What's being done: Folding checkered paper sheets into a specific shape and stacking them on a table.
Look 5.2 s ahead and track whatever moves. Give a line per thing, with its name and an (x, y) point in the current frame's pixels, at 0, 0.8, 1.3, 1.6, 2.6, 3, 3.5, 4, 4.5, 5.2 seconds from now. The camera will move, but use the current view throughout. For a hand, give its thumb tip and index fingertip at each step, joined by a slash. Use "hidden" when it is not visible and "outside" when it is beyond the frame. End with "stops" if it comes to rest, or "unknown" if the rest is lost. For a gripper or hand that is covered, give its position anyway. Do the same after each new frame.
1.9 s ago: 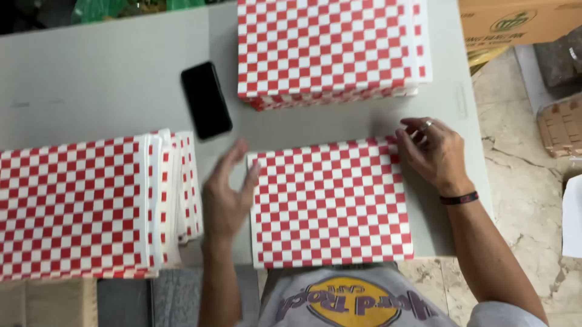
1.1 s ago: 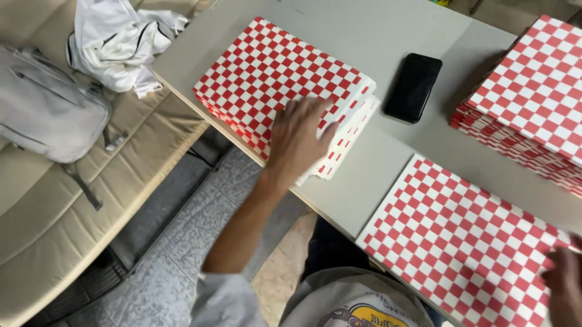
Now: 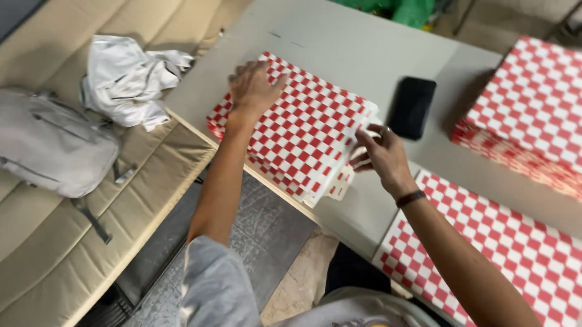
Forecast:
bundle of red-and-white checkered paper sheets: (296, 125) (306, 124) (307, 129) (303, 128) (301, 122) (352, 119) (539, 257) (519, 254) (545, 253) (506, 281)
left hand: (287, 81)/(268, 77) (268, 87)/(251, 91) (267, 88)/(250, 95) (267, 90)/(255, 95) (268, 81)/(249, 91) (277, 77)/(266, 65) (450, 218)/(451, 207) (438, 225)/(439, 183) (471, 216)/(464, 215) (480, 243)/(476, 240)
right hand: (355, 131)/(366, 131) (346, 141)/(361, 135) (350, 141)/(359, 144) (351, 146)/(367, 156) (333, 114)/(337, 112) (436, 137)/(432, 115) outside outside outside (575, 325)/(572, 304)

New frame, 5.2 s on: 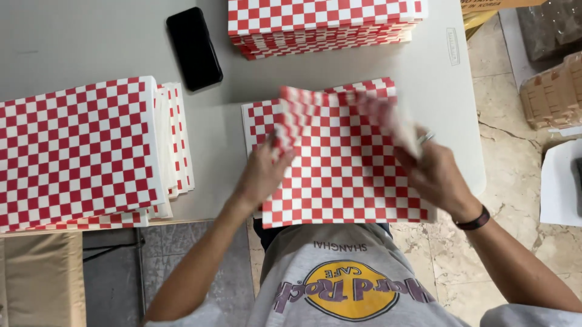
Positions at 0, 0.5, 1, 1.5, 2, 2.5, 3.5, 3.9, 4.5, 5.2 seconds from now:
bundle of red-and-white checkered paper sheets: (344, 162) (331, 166) (342, 166) (345, 181) (342, 191) (342, 190) (342, 200) (341, 200) (345, 196) (343, 207)
left hand: (299, 153)/(298, 151) (287, 159)/(281, 137) (285, 165)/(280, 142) (285, 164)/(294, 130) (293, 166)/(304, 134) (296, 167)/(300, 138) (293, 184)/(300, 149) (287, 185)/(298, 156) (286, 179)/(281, 151) (298, 184)/(304, 158)
right hand: (399, 157)/(389, 144) (399, 155)/(384, 141) (385, 119)/(388, 112) (377, 128)/(383, 117) (380, 144)/(365, 117) (378, 150)/(366, 123) (387, 157)/(384, 117) (381, 166)/(376, 133) (390, 152)/(390, 140) (389, 170)/(372, 142)

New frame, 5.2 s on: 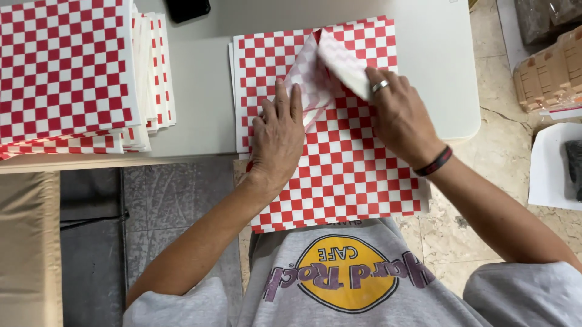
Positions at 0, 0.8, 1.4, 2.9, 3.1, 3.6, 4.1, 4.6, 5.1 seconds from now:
bundle of red-and-white checkered paper sheets: (335, 144) (334, 129) outside (323, 96) (320, 101) (318, 101) (323, 97) (324, 99) (327, 114)
left hand: (288, 119)/(295, 88) (271, 109)/(262, 79) (191, 8)/outside (271, 77)/(264, 71) (269, 90)/(273, 58) (269, 87)/(262, 79) (265, 92)/(259, 77) (268, 89)/(255, 69) (272, 94)/(268, 61)
right hand: (384, 104)/(367, 69) (389, 87)/(413, 68) outside (378, 85)/(365, 51) (369, 102)/(366, 54) (384, 92)/(364, 50) (376, 54)/(375, 57) (370, 51)/(379, 60) (372, 68)/(366, 58)

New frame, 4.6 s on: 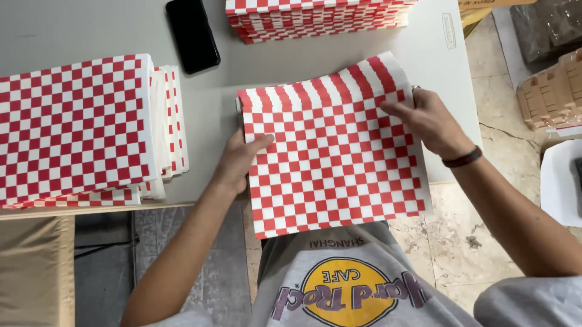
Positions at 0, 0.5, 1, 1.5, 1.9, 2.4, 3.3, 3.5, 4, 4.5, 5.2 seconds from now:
bundle of red-and-white checkered paper sheets: (332, 153) (336, 168) (340, 179) (341, 167) (334, 147) (337, 161) (333, 161) (331, 162) (338, 146) (338, 100) (338, 87)
left hand: (279, 148)/(266, 125) (282, 153)/(279, 121) (301, 167)/(314, 137) (275, 157)/(274, 121) (279, 125)/(271, 112) (286, 143)/(294, 108) (281, 142)/(272, 120) (288, 145)/(283, 125) (271, 157)/(272, 101) (260, 121)/(233, 85) (257, 115)/(244, 96)
right hand: (376, 108)/(384, 113) (378, 123)/(372, 112) (373, 144)/(351, 111) (401, 125)/(390, 101) (379, 101)/(388, 99) (382, 115)/(368, 100) (376, 113)/(383, 99) (373, 119)/(375, 97) (405, 116)/(411, 78) (405, 105)/(409, 98) (406, 86)/(414, 68)

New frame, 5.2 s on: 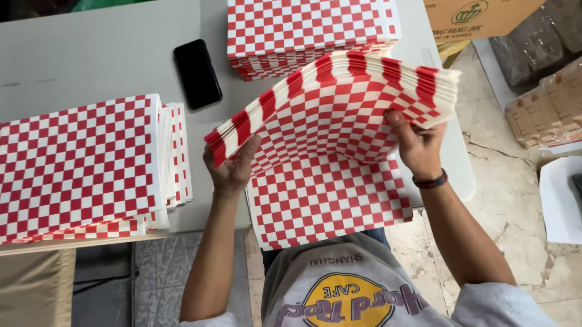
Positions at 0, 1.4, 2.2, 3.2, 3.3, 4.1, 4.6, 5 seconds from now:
bundle of red-and-white checkered paper sheets: (329, 114) (323, 161) (328, 172) (327, 179) (329, 185) (333, 195) (327, 183) (325, 185)
left hand: (256, 142)/(243, 125) (269, 146)/(265, 137) (270, 165)/(281, 146) (280, 165)/(274, 154) (279, 164)/(272, 155) (285, 180)/(288, 154) (271, 176)/(268, 167) (268, 174)/(265, 162)
right hand: (391, 110)/(397, 94) (364, 127)/(368, 107) (372, 137)/(358, 117) (361, 131)/(374, 140) (361, 130)/(369, 134) (367, 149)/(360, 126) (372, 138)/(373, 127) (370, 140)/(370, 137)

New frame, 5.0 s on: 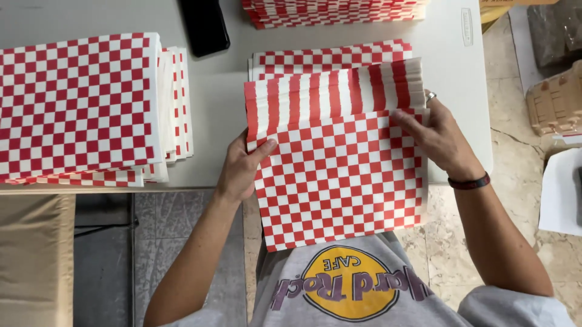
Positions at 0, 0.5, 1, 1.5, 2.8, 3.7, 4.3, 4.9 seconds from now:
bundle of red-and-white checkered paper sheets: (338, 154) (330, 123) (331, 131) (327, 128) (329, 126) (330, 137) (331, 139) (333, 141)
left hand: (279, 137)/(276, 124) (273, 101)/(269, 84) (283, 110)/(281, 93) (279, 102)/(271, 91) (275, 93)/(269, 90) (280, 124)/(289, 86) (272, 122)/(278, 88) (272, 130)/(284, 99)
right hand: (393, 110)/(393, 107) (387, 82)/(388, 74) (378, 94)/(375, 83) (384, 85)/(385, 73) (390, 72)/(391, 76) (381, 99)/(372, 54) (386, 100)/(381, 77) (382, 112)/(378, 84)

